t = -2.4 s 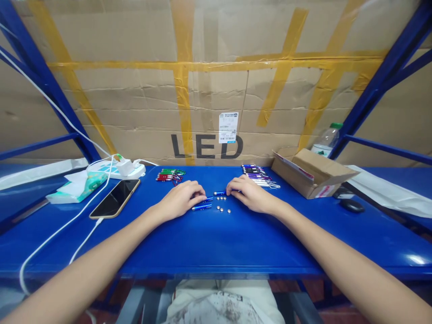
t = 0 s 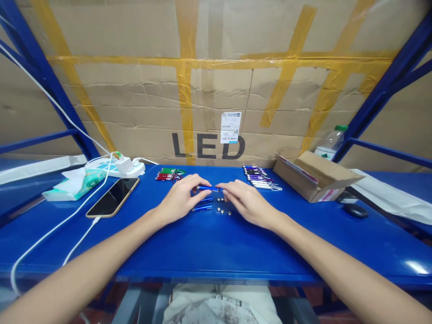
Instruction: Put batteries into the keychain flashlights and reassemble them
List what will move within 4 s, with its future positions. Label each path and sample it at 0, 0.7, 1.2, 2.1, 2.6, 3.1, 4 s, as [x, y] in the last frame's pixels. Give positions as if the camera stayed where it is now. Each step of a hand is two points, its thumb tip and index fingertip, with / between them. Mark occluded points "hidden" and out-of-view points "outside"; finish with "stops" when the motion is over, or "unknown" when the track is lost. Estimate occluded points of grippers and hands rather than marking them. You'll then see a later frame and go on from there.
blue flashlight cap with keychain clip: [218, 189] [221, 190] [224, 189] [223, 185] [234, 177] [235, 187] hidden
left hand: [211, 190]/[211, 187] [211, 187]/[210, 187] [211, 192]/[215, 188] [216, 197]/[216, 193] [210, 187]/[211, 185] [207, 183]/[208, 182] [214, 193]/[217, 191]
right hand: [226, 192]/[215, 189] [229, 194]/[220, 190] [227, 193]/[225, 194] [224, 187]/[220, 193] [236, 178]/[232, 177] [236, 186]/[236, 188] [222, 190]/[224, 196]

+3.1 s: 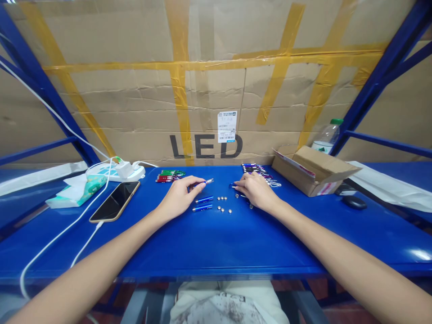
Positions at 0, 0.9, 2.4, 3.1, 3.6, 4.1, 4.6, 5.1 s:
left hand: [205, 184]/[207, 182] [213, 192]/[216, 190] [208, 183]/[206, 185] [205, 185]/[206, 186] [206, 189]/[210, 188] [202, 188]/[207, 186] [201, 190]/[203, 189] [209, 191]/[208, 193]
right hand: [235, 185]/[235, 187] [221, 190]/[223, 195] [231, 184]/[230, 184] [228, 186]/[224, 186] [225, 188]/[222, 191] [228, 190]/[211, 190] [230, 189]/[215, 191] [238, 178]/[230, 178]

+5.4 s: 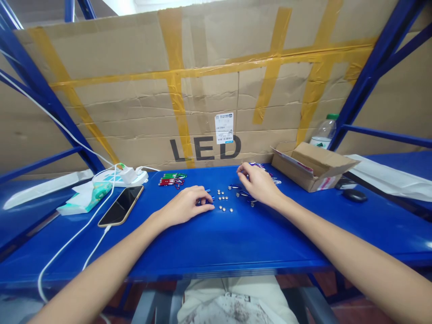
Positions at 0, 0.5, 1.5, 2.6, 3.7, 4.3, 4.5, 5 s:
silver button battery: [220, 208] [220, 208] [220, 208] [219, 205] [222, 207] [224, 208] [224, 208] [225, 196]
left hand: [215, 206]/[213, 204] [210, 197]/[210, 197] [207, 192]/[207, 187] [211, 192]/[209, 190] [213, 196]/[212, 192] [212, 196]/[210, 191] [212, 196]/[210, 192] [214, 199]/[212, 194]
right hand: [241, 173]/[238, 175] [239, 176]/[237, 178] [236, 179]/[235, 182] [222, 208]/[219, 209] [224, 209]/[224, 210] [227, 210]/[223, 206] [227, 210]/[222, 206] [229, 198]/[223, 189]

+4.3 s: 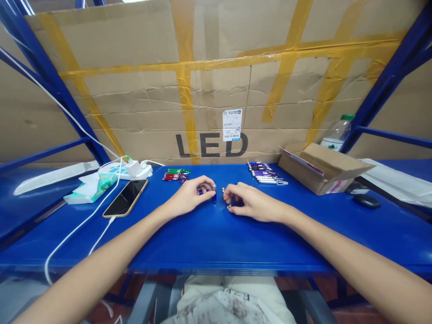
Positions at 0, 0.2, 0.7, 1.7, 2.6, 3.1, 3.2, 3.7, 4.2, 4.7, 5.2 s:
blue flashlight barrel: [214, 194] [214, 195] [215, 192] [222, 202] [223, 202] [222, 201] [220, 196] [211, 184] [212, 184] stops
silver button battery: [228, 206] [229, 206] [230, 194] [224, 196] [223, 196] [222, 195] hidden hidden hidden hidden hidden
left hand: [217, 193]/[215, 188] [217, 194]/[215, 189] [218, 196]/[217, 192] [227, 204]/[225, 203] [227, 205]/[225, 203] [225, 203]/[224, 199] [223, 200]/[222, 195] [216, 186]/[214, 182] [217, 188]/[214, 184] [218, 190]/[215, 186] [219, 191]/[216, 187]
right hand: [231, 208]/[227, 204] [231, 208]/[226, 204] [234, 196]/[228, 187] [224, 197]/[222, 183] [223, 197]/[221, 184] [224, 195]/[222, 183] [226, 193]/[224, 181] [233, 204]/[226, 199] [233, 207]/[227, 205] [232, 201]/[228, 203] [229, 206]/[231, 212]

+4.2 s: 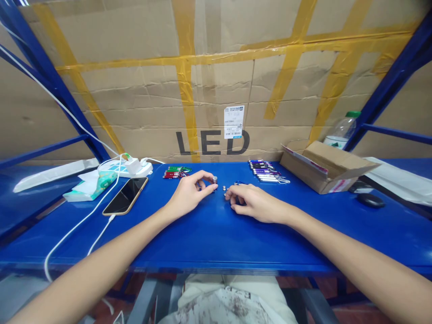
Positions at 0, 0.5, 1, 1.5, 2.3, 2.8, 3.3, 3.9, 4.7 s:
blue flashlight barrel: [213, 183] [215, 185] [215, 185] [216, 188] [221, 196] [225, 202] [225, 202] [218, 191] [213, 186]
silver button battery: [233, 205] [233, 205] [231, 205] [232, 203] [230, 191] [227, 195] [226, 195] [223, 188] hidden
left hand: [218, 186]/[215, 182] [219, 188]/[216, 185] [220, 189]/[217, 185] [220, 192]/[218, 188] [224, 199]/[222, 195] [228, 204]/[225, 203] [229, 205]/[227, 202] [222, 196]/[222, 191] [220, 190]/[217, 186]
right hand: [234, 206]/[228, 203] [233, 199]/[229, 202] [231, 205]/[232, 210] [234, 205]/[228, 202] [233, 193]/[227, 184] [230, 197]/[223, 184] [229, 196]/[223, 182] [236, 193]/[228, 183] [237, 203]/[234, 204]

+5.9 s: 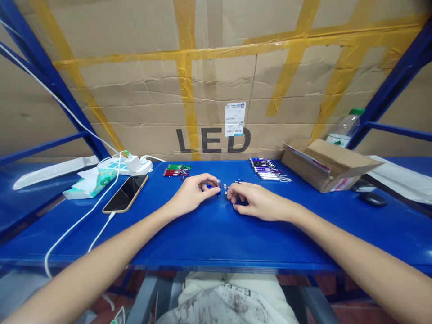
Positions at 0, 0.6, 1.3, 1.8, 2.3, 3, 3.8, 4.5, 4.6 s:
blue flashlight barrel: [216, 185] [224, 196] [225, 200] [225, 199] [223, 192] [214, 181] [216, 187] [219, 193] [219, 193]
blue flashlight cap with keychain clip: hidden hidden hidden hidden hidden [239, 182] [235, 182] [227, 192] [227, 192]
silver button battery: [234, 203] [232, 188] [229, 194] [228, 194] [225, 188] hidden hidden hidden hidden
left hand: [222, 190]/[219, 185] [228, 200]/[226, 196] [228, 202]/[227, 200] [228, 202]/[227, 199] [227, 197]/[227, 191] [221, 185]/[219, 179] [222, 191]/[223, 187] [226, 196]/[225, 193] [226, 196]/[225, 193]
right hand: [238, 206]/[230, 202] [236, 190]/[231, 182] [232, 195]/[225, 185] [232, 195]/[225, 184] [240, 180]/[235, 171] [248, 187]/[245, 189] [239, 182]/[235, 183] [233, 190]/[230, 191] [233, 190]/[230, 192]

